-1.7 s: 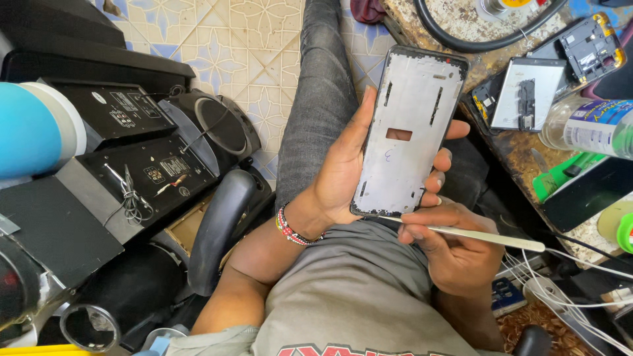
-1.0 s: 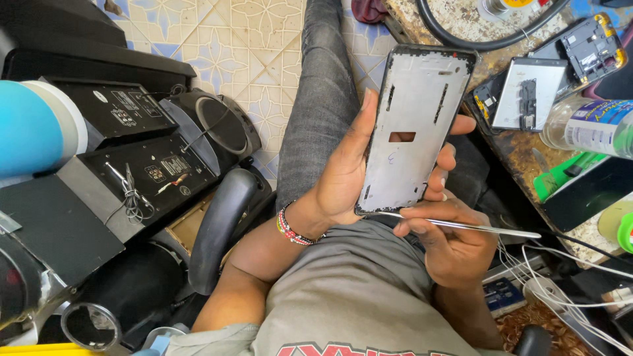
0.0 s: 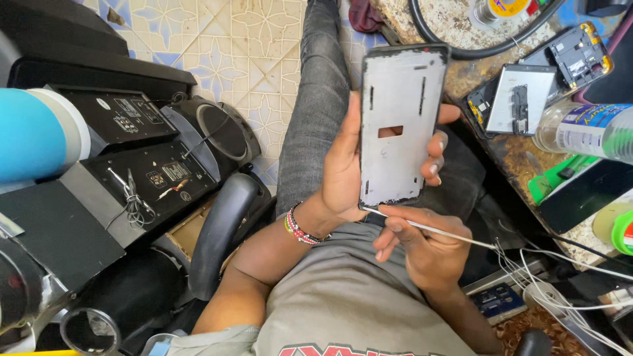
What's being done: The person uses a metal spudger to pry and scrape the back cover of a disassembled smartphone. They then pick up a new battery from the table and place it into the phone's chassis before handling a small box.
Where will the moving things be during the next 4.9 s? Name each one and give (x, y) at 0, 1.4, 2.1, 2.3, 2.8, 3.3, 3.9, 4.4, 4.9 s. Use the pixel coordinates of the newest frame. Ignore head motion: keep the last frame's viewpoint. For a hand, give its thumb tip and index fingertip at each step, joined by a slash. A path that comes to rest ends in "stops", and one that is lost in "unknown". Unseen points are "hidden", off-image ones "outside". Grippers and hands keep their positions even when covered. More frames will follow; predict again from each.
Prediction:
silver smartphone chassis: (400, 127) (387, 167) (375, 215) (377, 213) (392, 214) (384, 201) (384, 200) (390, 200) (389, 202)
metal tweezers (pry tool): (433, 229) (487, 209) (442, 229) (440, 229) (455, 228) (441, 211) (441, 208) (458, 204) (446, 209)
left hand: (352, 95)/(455, 113) (336, 227)/(379, 114) (402, 209)/(435, 177) (411, 205)/(442, 174) (418, 200)/(453, 168) (406, 192)/(437, 162) (409, 188)/(439, 161) (411, 184)/(440, 148) (417, 189)/(440, 165)
right hand: (393, 217)/(384, 208) (448, 177)/(442, 164) (407, 208)/(410, 191) (416, 205)/(412, 185) (435, 197)/(420, 183) (414, 187)/(417, 174) (416, 181)/(415, 171) (427, 193)/(427, 168) (421, 186)/(426, 174)

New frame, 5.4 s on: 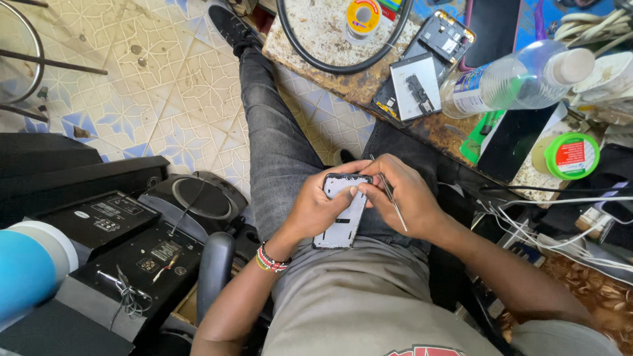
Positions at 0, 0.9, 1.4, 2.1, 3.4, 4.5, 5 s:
silver smartphone chassis: (342, 211) (337, 164) (323, 182) (410, 120) (195, 203) hidden hidden
metal tweezers (pry tool): (391, 196) (388, 217) (386, 232) (468, 207) (332, 160) (307, 96) (303, 98)
left hand: (358, 190)/(369, 160) (350, 183)/(298, 101) (338, 194)/(293, 100) (214, 145)/(250, 103) (145, 189)/(188, 150) unknown
right hand: (364, 185)/(365, 172) (364, 196)/(363, 184) (352, 227)/(358, 200) (429, 176)/(431, 135) (314, 148)/(307, 152) (307, 99)/(310, 100) (304, 101)/(309, 104)

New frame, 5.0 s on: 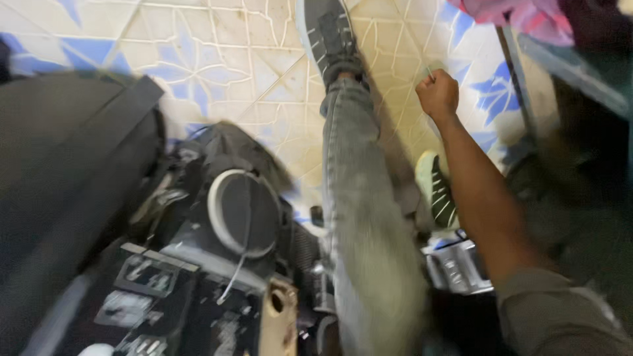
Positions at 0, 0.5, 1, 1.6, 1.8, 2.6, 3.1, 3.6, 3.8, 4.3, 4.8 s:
metal tweezers (pry tool): (430, 74) (535, 208) outside outside outside outside outside outside outside outside outside
right hand: (431, 83)/(432, 87) (426, 269)/(427, 268) outside outside outside outside outside outside outside outside outside

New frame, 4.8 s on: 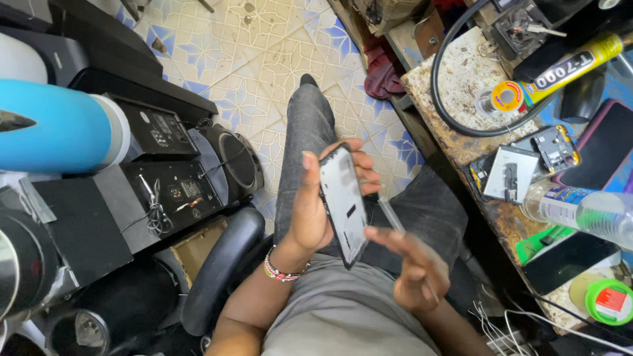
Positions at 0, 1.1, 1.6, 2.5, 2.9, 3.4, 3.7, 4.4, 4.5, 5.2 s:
silver smartphone chassis: (343, 205) (319, 226) (317, 216) (325, 218) (320, 223) (369, 215) (434, 202) (415, 195) (411, 195) (414, 174)
silver Nokia battery: (509, 174) (509, 174) (509, 174) (509, 174) (509, 174) (512, 174) (517, 172) (514, 185) (507, 186) (414, 188)
small black phone speaker module: (509, 181) (509, 181) (509, 181) (511, 160) (534, 141) stops
left hand: (306, 156)/(362, 145) (296, 167)/(345, 177) (290, 157)/(340, 169) (306, 159)/(349, 171) (299, 168)/(343, 179) (362, 157)/(405, 177) (445, 145)/(479, 169) (419, 126)/(446, 159) (409, 127)/(430, 158) (387, 139)/(400, 142)
right hand: (418, 269)/(399, 229) outside (444, 184)/(446, 173) (504, 166)/(517, 165) (501, 172)/(521, 159) (484, 194)/(528, 183) (502, 196)/(526, 186) (538, 226)/(524, 211) (528, 224)/(515, 212) (446, 214)/(436, 205)

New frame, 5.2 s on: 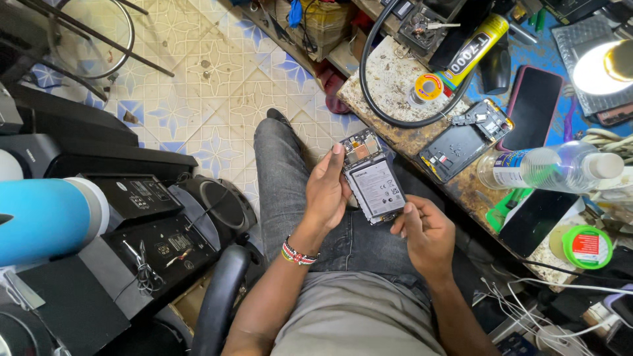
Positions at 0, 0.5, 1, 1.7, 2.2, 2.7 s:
silver smartphone chassis: (371, 176) (372, 180) (372, 191) (366, 196) (362, 180) (365, 178)
silver Nokia battery: (377, 189) (381, 191) (380, 203) (368, 209) (364, 194) hidden
left hand: (338, 151)/(353, 151) (377, 168)/(371, 151) (380, 180)/(379, 162) (384, 186)/(385, 165) (377, 183)/(389, 161) (386, 193)/(346, 148)
right hand: (409, 205)/(398, 199) (405, 204)/(410, 186) (404, 208)/(403, 194) (387, 215)/(370, 236) (402, 206)/(372, 215) (368, 208)/(367, 179)

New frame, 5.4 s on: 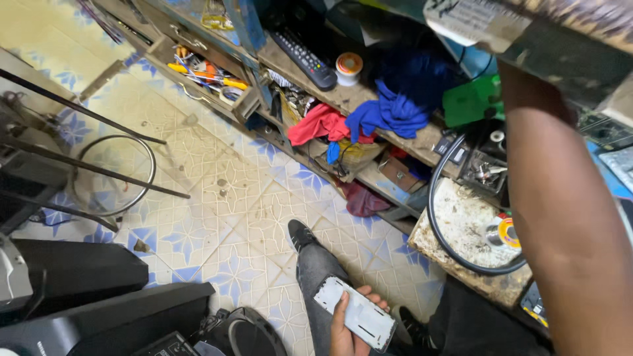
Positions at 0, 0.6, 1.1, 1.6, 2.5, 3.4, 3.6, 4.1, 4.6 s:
silver smartphone chassis: (354, 312) (400, 349) outside outside outside outside outside outside outside
blue and white flat box: hidden (443, 295) (507, 335) (443, 329) (393, 350) outside outside (431, 355) (442, 354)
left hand: (344, 292)/(369, 288) (373, 336)/(415, 322) outside outside/(456, 349) outside/(407, 326) outside/(459, 340) outside/(463, 337) outside/(474, 337) outside/(456, 341)
right hand: outside outside/(480, 306) outside outside outside outside outside outside outside

